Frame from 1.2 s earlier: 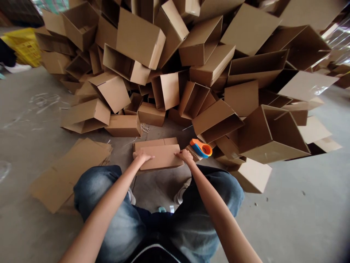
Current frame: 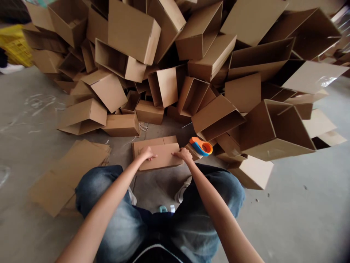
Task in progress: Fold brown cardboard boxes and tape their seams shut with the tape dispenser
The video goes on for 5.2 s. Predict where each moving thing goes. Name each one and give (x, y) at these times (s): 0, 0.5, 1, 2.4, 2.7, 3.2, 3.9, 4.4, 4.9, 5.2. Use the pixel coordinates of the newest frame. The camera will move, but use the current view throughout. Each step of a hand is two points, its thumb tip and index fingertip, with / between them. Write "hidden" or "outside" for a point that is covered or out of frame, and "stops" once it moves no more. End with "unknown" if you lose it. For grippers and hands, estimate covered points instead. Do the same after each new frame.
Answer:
orange and blue tape dispenser: (201, 147) (201, 147) (201, 147) (201, 147) (201, 145) (180, 135) (161, 150) stops
left hand: (159, 156)/(152, 159) (146, 159)/(137, 161) (145, 157)/(138, 162) (153, 158)/(146, 165) (152, 159)/(145, 164) (153, 158)/(146, 162) (153, 158)/(146, 163) (149, 159)/(146, 162) (149, 154)/(150, 154) (149, 154)/(149, 154)
right hand: (172, 153)/(179, 151) (171, 154)/(179, 151) (177, 151)/(179, 155) (189, 147)/(192, 148) (198, 150)/(202, 148) (186, 137)/(185, 138) (166, 142)/(170, 147) (165, 142)/(170, 147) stops

